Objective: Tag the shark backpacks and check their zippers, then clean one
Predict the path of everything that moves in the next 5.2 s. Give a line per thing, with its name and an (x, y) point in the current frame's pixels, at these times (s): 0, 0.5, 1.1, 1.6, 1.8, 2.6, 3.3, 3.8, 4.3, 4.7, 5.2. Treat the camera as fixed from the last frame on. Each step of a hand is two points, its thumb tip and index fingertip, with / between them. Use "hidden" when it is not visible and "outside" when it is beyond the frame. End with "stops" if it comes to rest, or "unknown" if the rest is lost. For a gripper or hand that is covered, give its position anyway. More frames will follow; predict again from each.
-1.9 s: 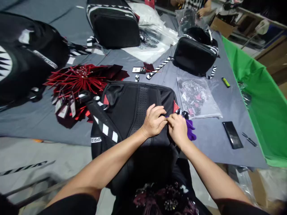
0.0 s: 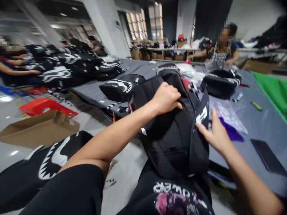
black shark backpack: (170, 128) (183, 151) (174, 141) (171, 154) (172, 140) (174, 142) (176, 139) (176, 139) (174, 141) (172, 143) (171, 141)
purple cloth: (230, 130) (230, 130) (230, 130) (230, 130) (230, 130) (230, 130) (230, 130) (216, 129) (226, 122) (194, 119) (191, 119)
left hand: (185, 105)/(177, 100) (187, 128)/(182, 122) (181, 126)/(175, 123) (185, 131)/(182, 129) (184, 118)/(187, 120) (180, 123)/(189, 107) (181, 123)/(188, 108) (182, 123)/(186, 107) (181, 122)/(185, 106) (179, 120)/(185, 107) (179, 118)/(185, 107)
right hand: (195, 125)/(211, 107) (207, 140)/(222, 128) (200, 143)/(217, 131) (198, 144)/(207, 135) (185, 134)/(186, 124) (182, 126)/(192, 111) (184, 125)/(190, 114) (226, 129)/(230, 130) (236, 120)/(236, 120) (184, 129)/(178, 126) (179, 132)/(179, 126)

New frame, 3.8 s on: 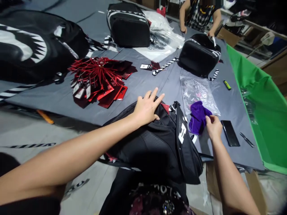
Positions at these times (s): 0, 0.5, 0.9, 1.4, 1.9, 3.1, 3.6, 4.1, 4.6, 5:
black shark backpack: (155, 143) (153, 146) (150, 152) (148, 147) (146, 142) (139, 142) (151, 137) (151, 136) (143, 135) (144, 136)
purple cloth: (199, 117) (215, 116) (178, 117) (174, 116) (176, 115) (174, 117) (181, 116) (175, 115) (177, 114) (179, 116)
left hand: (161, 117)/(165, 95) (159, 117)/(164, 94) (157, 115)/(163, 95) (157, 112)/(163, 95) (158, 112)/(164, 94) (156, 110)/(163, 96) (157, 108)/(165, 95) (157, 107)/(164, 95) (161, 113)/(165, 95) (159, 113)/(165, 95)
right hand: (209, 116)/(211, 116) (227, 114)/(226, 113) (164, 131)/(156, 126) (158, 134)/(157, 125) (161, 132)/(160, 125) (157, 133)/(159, 126) (158, 131)/(162, 127) (157, 133)/(160, 127) (161, 125)/(156, 123) (160, 129)/(158, 122)

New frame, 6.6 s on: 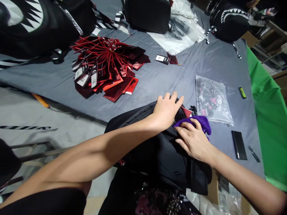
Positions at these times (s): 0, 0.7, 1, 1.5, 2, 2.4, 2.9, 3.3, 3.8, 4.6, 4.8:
black shark backpack: (159, 148) (154, 145) (154, 145) (157, 144) (162, 146) (152, 162) (156, 161) (155, 161) (145, 156) (149, 157) (146, 157)
purple cloth: (196, 124) (193, 124) (188, 125) (194, 125) (195, 122) (190, 130) (189, 127) (179, 124) (178, 121) (179, 122) (173, 123)
left hand: (173, 116)/(183, 97) (174, 115)/(181, 96) (173, 115)/(182, 97) (174, 113)/(182, 97) (171, 114)/(179, 96) (152, 126)/(168, 97) (149, 119)/(162, 98) (145, 114)/(151, 96) (142, 117)/(151, 92) (142, 116)/(151, 95) (143, 115)/(151, 96)
right hand: (177, 139)/(175, 130) (177, 120)/(181, 97) (178, 125)/(187, 100) (175, 125)/(182, 100) (173, 121)/(181, 98) (167, 124)/(174, 104) (163, 125)/(168, 105) (150, 115)/(145, 91) (156, 119)/(152, 93) (152, 118)/(147, 92) (151, 118)/(147, 92)

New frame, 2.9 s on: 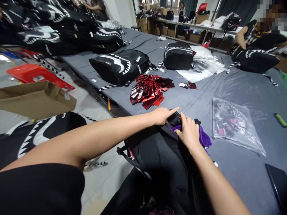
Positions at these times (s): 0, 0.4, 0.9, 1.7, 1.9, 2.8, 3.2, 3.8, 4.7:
black shark backpack: (166, 158) (165, 154) (158, 149) (161, 150) (159, 149) (159, 150) (159, 148) (158, 146) (165, 148)
purple cloth: (199, 136) (189, 128) (188, 127) (189, 127) (184, 128) (186, 127) (186, 127) (185, 127) (200, 113)
left hand: (166, 122)/(178, 108) (165, 119)/(171, 107) (162, 119)/(171, 104) (163, 119)/(171, 107) (163, 119)/(171, 108) (164, 119)/(171, 107) (163, 118)/(172, 106) (164, 118)/(170, 108) (164, 119)/(172, 105)
right hand: (176, 130)/(182, 114) (168, 120)/(168, 102) (172, 125)/(171, 105) (169, 123)/(169, 104) (168, 123)/(169, 103) (170, 122)/(170, 103) (169, 123)/(169, 103) (170, 122)/(170, 103) (192, 119)/(190, 116)

